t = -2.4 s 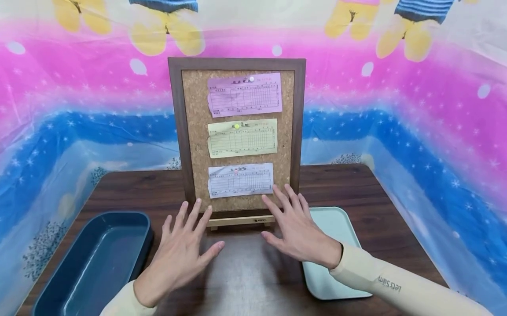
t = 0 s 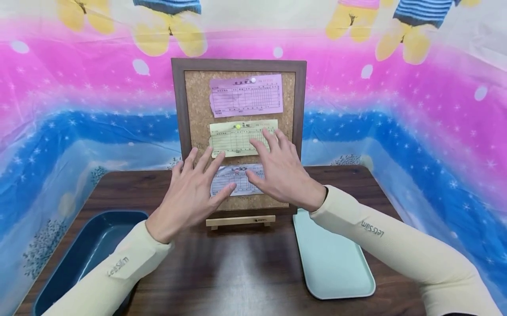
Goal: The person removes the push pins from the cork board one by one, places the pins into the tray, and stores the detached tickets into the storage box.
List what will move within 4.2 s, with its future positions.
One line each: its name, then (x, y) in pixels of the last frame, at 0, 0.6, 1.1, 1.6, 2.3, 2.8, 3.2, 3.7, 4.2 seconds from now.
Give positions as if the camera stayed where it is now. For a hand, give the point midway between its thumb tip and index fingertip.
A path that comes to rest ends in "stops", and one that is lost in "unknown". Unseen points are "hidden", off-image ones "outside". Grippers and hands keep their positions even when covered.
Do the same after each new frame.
left hand: (227, 167) (214, 148) (210, 138) (205, 129) (204, 118) (206, 112) (209, 108) (212, 104) (211, 103)
right hand: (245, 156) (247, 141) (251, 129) (256, 120) (261, 105) (253, 89) (250, 85) stops

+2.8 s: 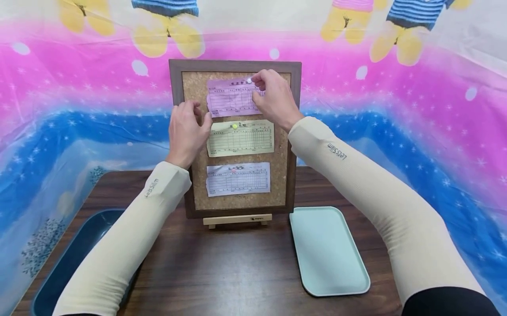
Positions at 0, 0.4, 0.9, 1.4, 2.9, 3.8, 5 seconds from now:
pink paper ticket: (242, 96) (242, 96) (242, 96) (241, 96) (239, 97) (219, 96) (199, 106)
left hand: (203, 112) (206, 108) (210, 104) (209, 104) (202, 103) (181, 102) (158, 113)
right hand: (249, 90) (246, 86) (245, 84) (245, 85) (252, 92) (269, 99) (290, 118)

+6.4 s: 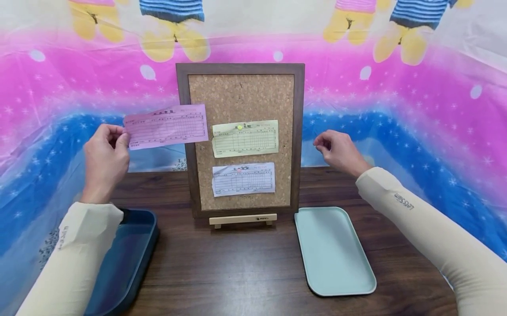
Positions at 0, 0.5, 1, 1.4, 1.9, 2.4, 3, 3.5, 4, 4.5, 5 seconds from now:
pink paper ticket: (166, 126) (143, 140) (120, 162) (114, 188) (107, 211) (107, 223) (119, 237) (130, 239) (126, 243) stops
left hand: (128, 135) (103, 150) (78, 177) (68, 205) (61, 229) (62, 243) (87, 265) (109, 274) (110, 279) (118, 262) (126, 248)
right hand: (308, 149) (308, 167) (307, 183) (311, 198) (309, 205) (310, 214) (307, 220) (306, 221) (305, 221) (302, 216) (297, 212)

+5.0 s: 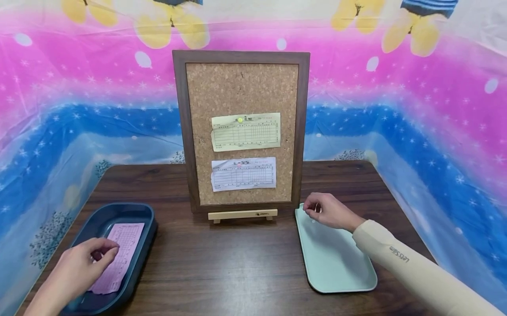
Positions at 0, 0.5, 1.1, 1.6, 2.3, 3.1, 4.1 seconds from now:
left hand: (122, 245) (135, 233) (152, 210) (174, 192) (191, 172) (206, 147) (212, 134)
right hand: (298, 209) (292, 205) (281, 187) (274, 174) (268, 166) (253, 149) (242, 127)

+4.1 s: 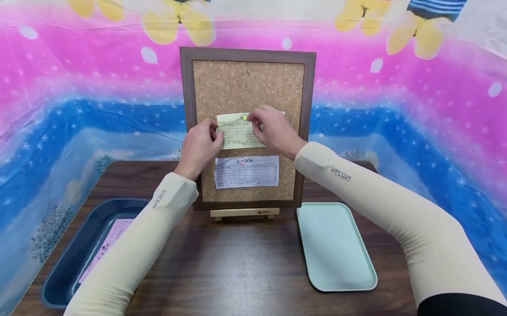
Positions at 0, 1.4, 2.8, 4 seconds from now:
pale yellow paper ticket: (250, 131) (249, 131) (239, 138) (209, 151)
left hand: (217, 132) (218, 127) (205, 128) (175, 142)
right hand: (246, 126) (240, 123) (264, 131) (287, 157)

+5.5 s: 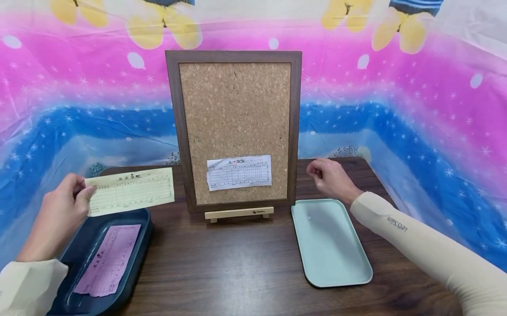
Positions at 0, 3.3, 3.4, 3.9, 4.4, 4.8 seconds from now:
pale yellow paper ticket: (130, 190) (114, 261) stops
left hand: (94, 187) (101, 260) (107, 254) (143, 226) (166, 203) (180, 193)
right hand: (303, 175) (284, 198) (284, 197) (282, 197) (275, 194) (271, 191)

